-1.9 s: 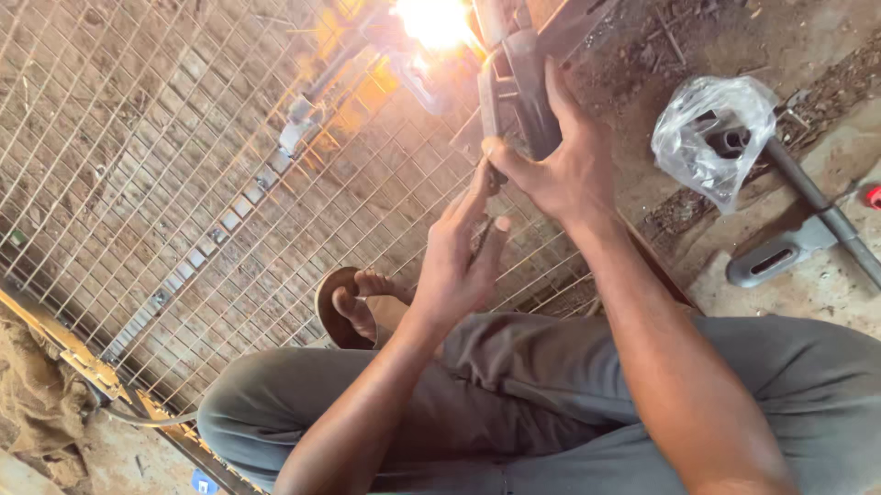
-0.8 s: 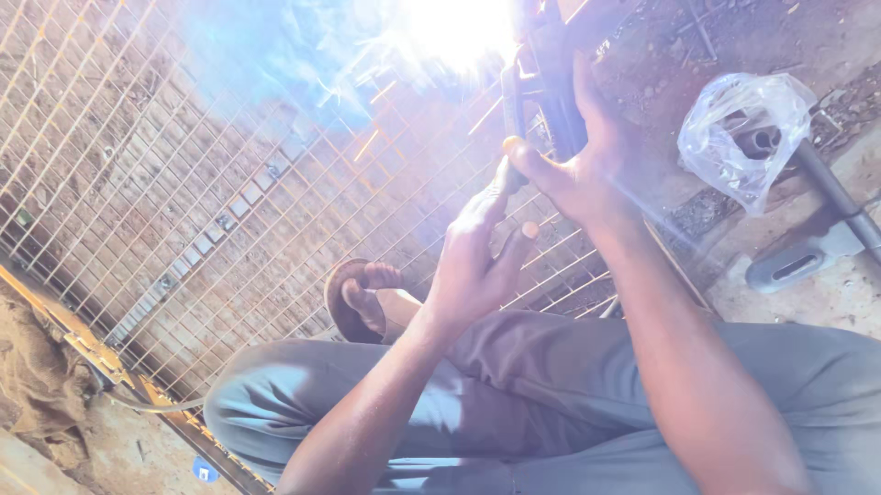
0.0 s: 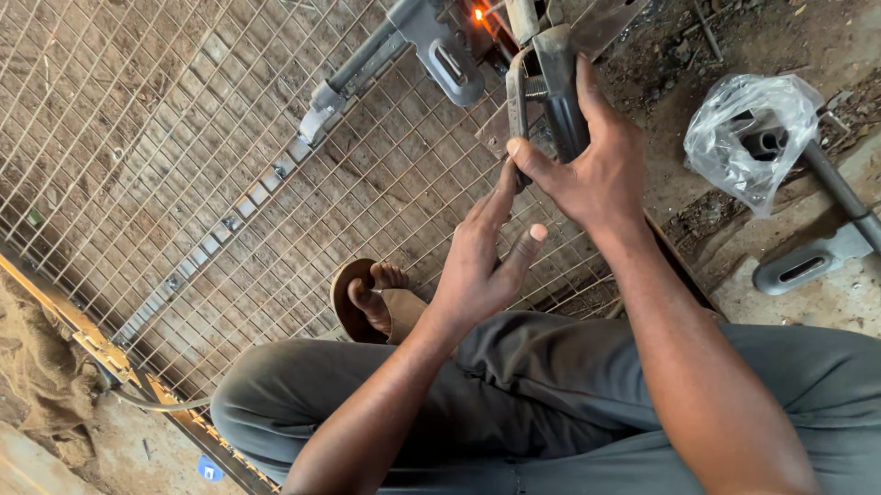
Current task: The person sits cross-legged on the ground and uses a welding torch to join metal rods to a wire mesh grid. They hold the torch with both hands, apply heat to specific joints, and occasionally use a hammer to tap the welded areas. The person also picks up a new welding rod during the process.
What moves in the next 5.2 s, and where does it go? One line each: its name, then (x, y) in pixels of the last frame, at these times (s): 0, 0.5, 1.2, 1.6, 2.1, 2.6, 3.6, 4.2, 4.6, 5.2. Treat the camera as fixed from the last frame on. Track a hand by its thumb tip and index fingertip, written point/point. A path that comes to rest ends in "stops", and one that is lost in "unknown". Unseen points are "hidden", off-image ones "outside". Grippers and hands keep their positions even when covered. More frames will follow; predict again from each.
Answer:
black welding electrode holder: (555, 74) (568, 79) (570, 80) (564, 87) (561, 91) (567, 88) (563, 89) (566, 90) (556, 80) (545, 82)
left hand: (543, 233)/(506, 157) (547, 252)/(516, 167) (546, 249)/(516, 174) (549, 255)/(516, 173) (554, 252)/(515, 177) (554, 252)/(527, 179) (553, 250)/(517, 175) (550, 250)/(525, 194) (547, 251)/(506, 169) (542, 244)/(499, 166)
right hand: (509, 148)/(578, 54) (517, 155)/(594, 60) (530, 148)/(576, 81) (518, 167)/(593, 76) (514, 168)/(590, 78) (521, 162)/(602, 75) (516, 165)/(593, 78) (525, 171)/(576, 78) (509, 158)/(587, 66) (513, 165)/(579, 76)

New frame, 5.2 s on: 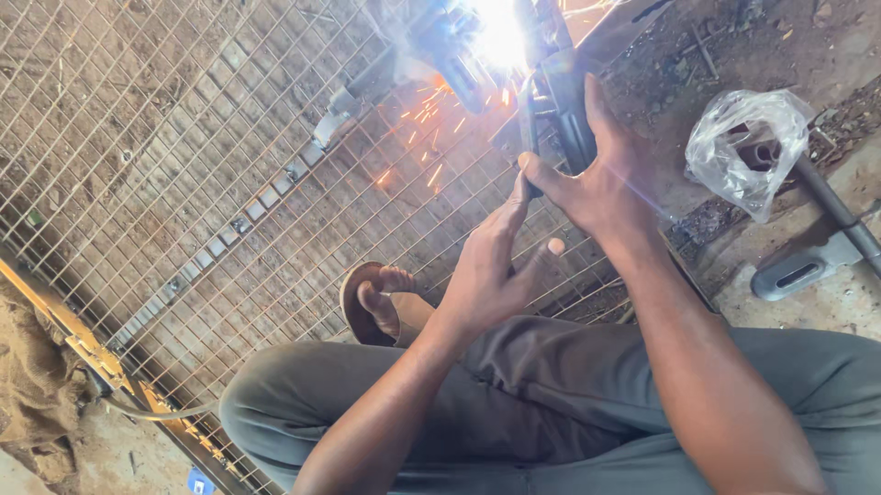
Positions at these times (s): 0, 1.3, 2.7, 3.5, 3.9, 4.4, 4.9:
left hand: (556, 246)/(515, 168) (566, 253)/(523, 159) (569, 249)/(523, 154) (574, 263)/(532, 167) (575, 258)/(527, 167) (569, 259)/(528, 164) (575, 263)/(529, 170)
right hand: (527, 168)/(594, 84) (520, 150)/(594, 65) (520, 150)/(593, 64) (529, 157)/(602, 72) (527, 154)/(604, 72) (535, 166)/(573, 87) (530, 159)/(609, 78)

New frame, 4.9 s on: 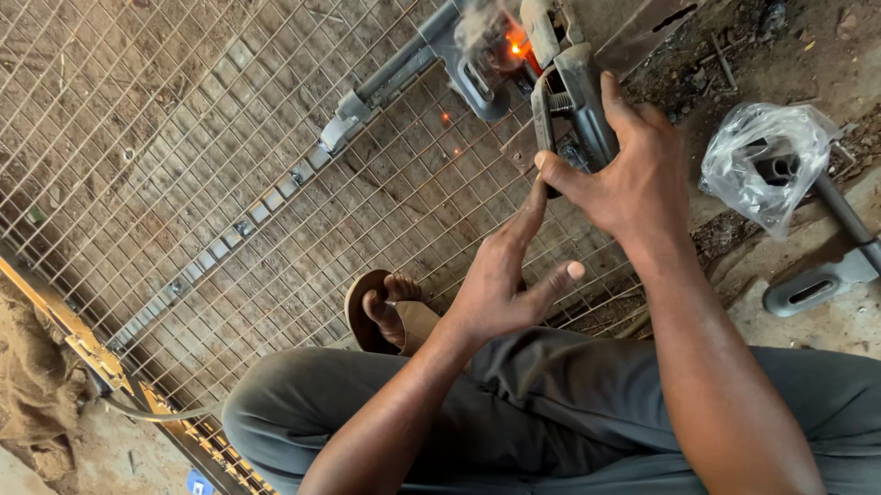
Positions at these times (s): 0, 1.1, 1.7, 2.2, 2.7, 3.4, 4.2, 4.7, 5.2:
right hand: (537, 163)/(618, 81) (538, 170)/(621, 81) (539, 178)/(615, 83) (536, 175)/(599, 86) (532, 176)/(610, 82) (534, 174)/(610, 83) (536, 175)/(612, 82) (540, 174)/(604, 77) (531, 178)/(609, 86)

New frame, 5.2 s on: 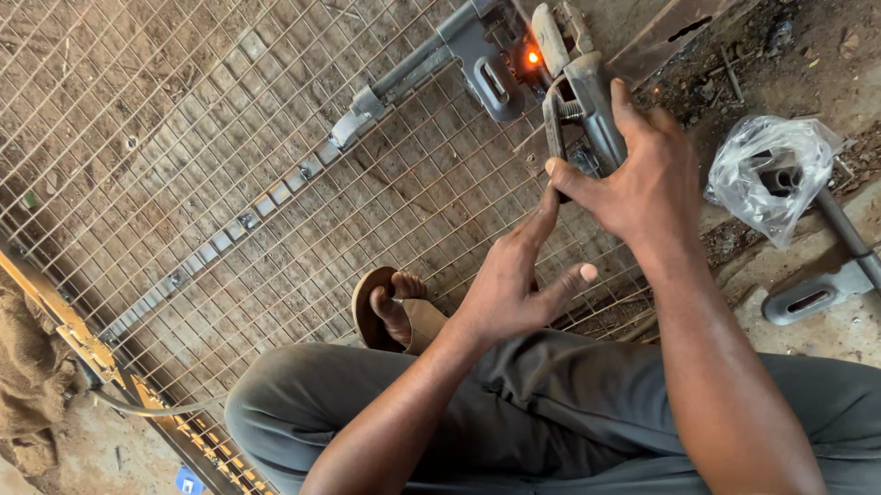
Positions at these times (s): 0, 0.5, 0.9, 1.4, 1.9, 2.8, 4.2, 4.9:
black welding electrode holder: (588, 96) (586, 96) (592, 96) (590, 99) (587, 99) (594, 85) (591, 90) (601, 83)
left hand: (592, 274)/(546, 186) (591, 273)/(546, 187) (582, 282)/(552, 209) (594, 275)/(549, 186) (592, 273)/(549, 194) (601, 273)/(554, 180) (602, 265)/(559, 173) (602, 260)/(558, 171)
right hand: (545, 178)/(627, 89) (549, 176)/(625, 82) (551, 176)/(625, 86) (551, 179)/(628, 85) (552, 182)/(629, 89) (553, 163)/(635, 69) (556, 168)/(624, 71) (562, 150)/(624, 71)

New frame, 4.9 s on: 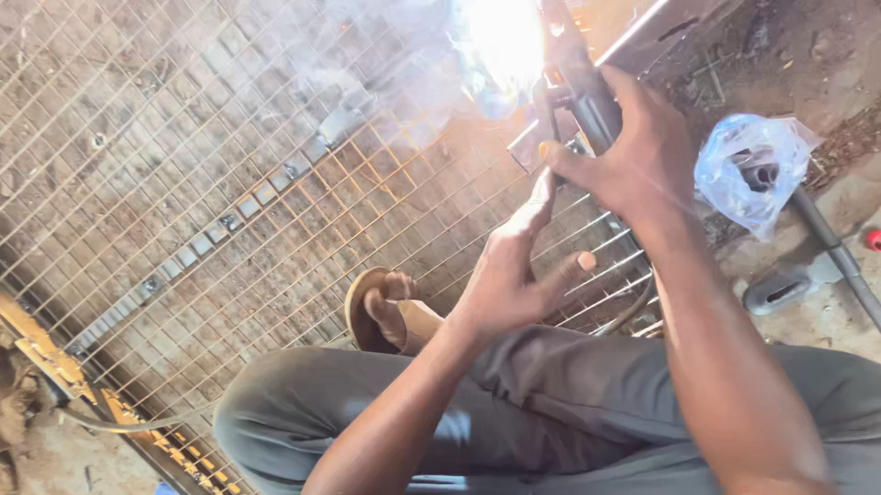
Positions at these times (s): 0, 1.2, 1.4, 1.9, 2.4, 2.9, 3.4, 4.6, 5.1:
right hand: (546, 151)/(604, 75) (542, 160)/(616, 69) (542, 163)/(615, 71) (540, 163)/(614, 72) (549, 152)/(594, 81) (546, 158)/(618, 75) (553, 166)/(592, 62) (529, 151)/(606, 55) (543, 147)/(605, 68)

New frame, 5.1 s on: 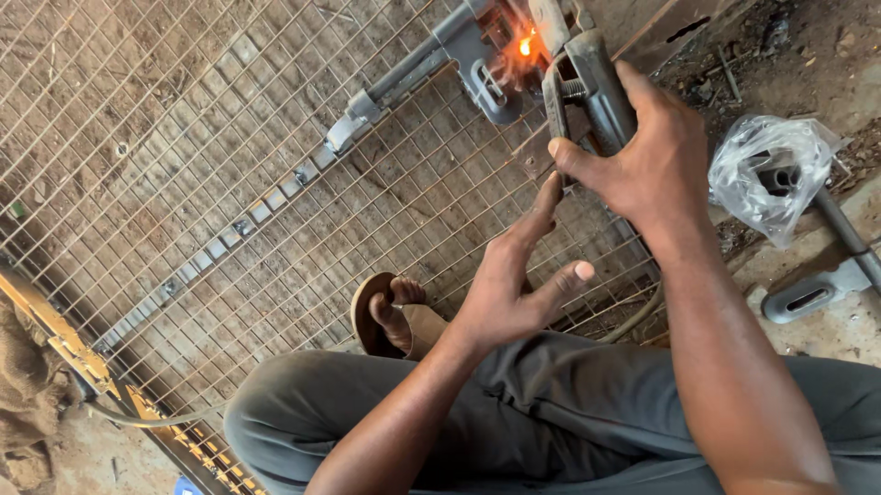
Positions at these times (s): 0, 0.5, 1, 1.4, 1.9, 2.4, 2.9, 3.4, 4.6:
black welding electrode holder: (591, 77) (582, 80) (578, 82) (578, 83) (581, 73) (581, 74) (581, 76) hidden (573, 97)
right hand: (547, 148)/(612, 66) (544, 161)/(614, 72) (547, 162)/(616, 78) (548, 168)/(602, 70) (549, 157)/(616, 67) (545, 158)/(615, 67) (551, 159)/(622, 72) (568, 156)/(588, 101) (551, 175)/(595, 99)

